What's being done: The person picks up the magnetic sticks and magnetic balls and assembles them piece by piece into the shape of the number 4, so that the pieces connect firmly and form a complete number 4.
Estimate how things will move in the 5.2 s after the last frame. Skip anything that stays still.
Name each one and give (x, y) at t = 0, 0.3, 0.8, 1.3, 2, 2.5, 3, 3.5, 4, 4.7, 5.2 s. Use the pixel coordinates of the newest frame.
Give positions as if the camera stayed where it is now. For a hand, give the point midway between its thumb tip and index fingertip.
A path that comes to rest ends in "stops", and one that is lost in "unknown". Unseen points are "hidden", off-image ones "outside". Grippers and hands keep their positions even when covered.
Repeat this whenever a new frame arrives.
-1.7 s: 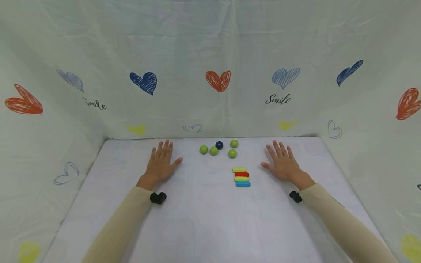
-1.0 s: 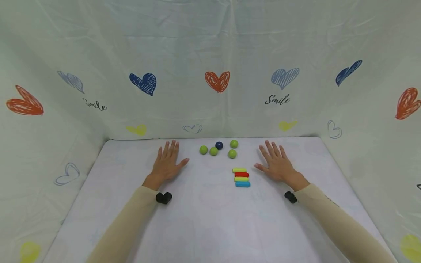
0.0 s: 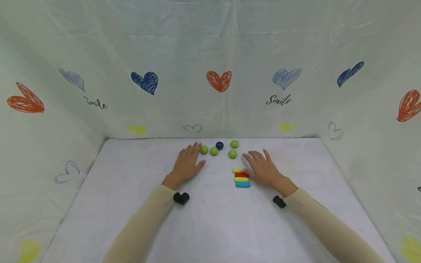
green magnetic ball: (204, 150) (204, 150) (205, 151) (206, 153) (204, 165) (206, 171) (208, 173) (209, 173) (205, 173) (201, 173) (200, 172)
green magnetic ball: (232, 154) (232, 154) (232, 154) (232, 154) (232, 154) (232, 154) (232, 154) (232, 154) (232, 155) (232, 156) (227, 163)
yellow magnetic stick: (238, 170) (238, 170) (237, 170) (237, 168) (232, 166) (224, 169) (220, 172) (218, 173) (216, 172) (212, 172) (212, 170)
left hand: (200, 153) (202, 151) (203, 152) (203, 154) (202, 166) (205, 171) (207, 174) (207, 175) (204, 175) (200, 174) (199, 173)
right hand: (242, 164) (239, 167) (239, 170) (239, 170) (233, 169) (225, 171) (221, 173) (219, 174) (227, 161) (230, 158) (225, 165)

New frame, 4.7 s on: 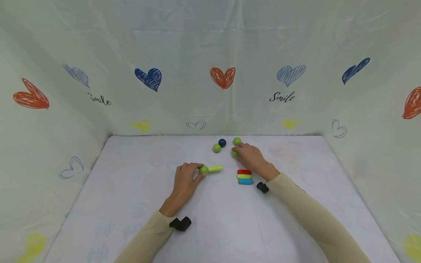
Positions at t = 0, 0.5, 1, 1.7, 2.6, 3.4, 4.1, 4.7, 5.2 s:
green magnetic ball: (204, 170) (203, 169) (202, 169) (202, 169) (192, 168) (190, 163) (192, 163) stops
green magnetic ball: (234, 153) (230, 160) (226, 164) (224, 166) (213, 175) (197, 184) (187, 185) (188, 185) (190, 184)
yellow magnetic stick: (215, 169) (214, 167) (213, 167) (213, 167) (202, 171) (193, 173) stops
left hand: (202, 171) (202, 170) (200, 170) (200, 170) (189, 168) (186, 163) (187, 162) (187, 186) (189, 187)
right hand: (233, 156) (227, 162) (224, 166) (221, 168) (209, 177) (195, 186) (192, 186) (234, 170) (245, 172)

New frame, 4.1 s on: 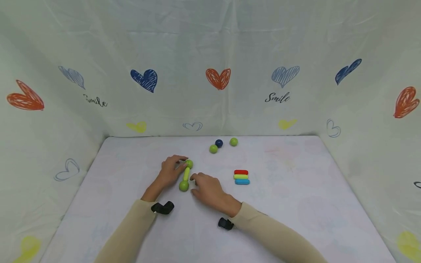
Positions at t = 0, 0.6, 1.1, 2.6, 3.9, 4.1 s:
red magnetic stick: (241, 172) (240, 172) (240, 171) (201, 183) stops
left hand: (184, 163) (184, 187) (186, 188) stops
right hand: (189, 187) (231, 170) (242, 172) (201, 186) (210, 160) (211, 156)

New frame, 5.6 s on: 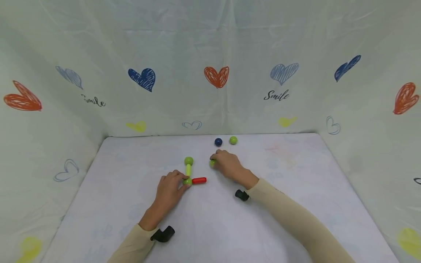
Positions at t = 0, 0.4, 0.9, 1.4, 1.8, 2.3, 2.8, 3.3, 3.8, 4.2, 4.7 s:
green magnetic ball: (212, 163) (212, 173) (210, 177) stops
yellow magnetic stick: (242, 173) (242, 173) (242, 173) (242, 173) (242, 173) (242, 173) (242, 173) (242, 173) (237, 172) (237, 172) (230, 166)
right hand: (209, 165) (208, 175) (206, 179) (207, 179) (207, 179) (220, 163) (232, 149) (235, 158) (235, 172) (233, 174) (228, 168)

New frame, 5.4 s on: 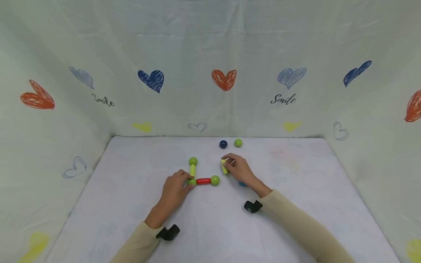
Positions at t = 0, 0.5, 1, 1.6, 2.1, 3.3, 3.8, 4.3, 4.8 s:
green magnetic ball: (238, 143) (238, 143) (238, 143) (238, 143) (238, 143) (238, 143) (238, 143) (238, 144) (231, 151)
yellow magnetic stick: (224, 167) (217, 167) stops
left hand: (191, 184) (191, 184) (191, 185) (191, 185) (209, 182) (214, 183) stops
right hand: (222, 163) (215, 164) (213, 166) (215, 168) (228, 169) (244, 161) (240, 143) (236, 144) (227, 151)

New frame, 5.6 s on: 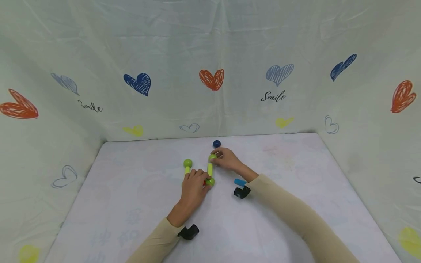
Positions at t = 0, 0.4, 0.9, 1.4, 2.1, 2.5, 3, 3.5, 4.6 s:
light blue magnetic stick: (240, 182) (240, 182) (240, 182) (240, 182) (239, 183) (231, 192) (220, 195) (214, 195) (212, 194)
right hand: (209, 158) (207, 159) (206, 161) (218, 168) (231, 182) (223, 188) (215, 193) (211, 193) (210, 192)

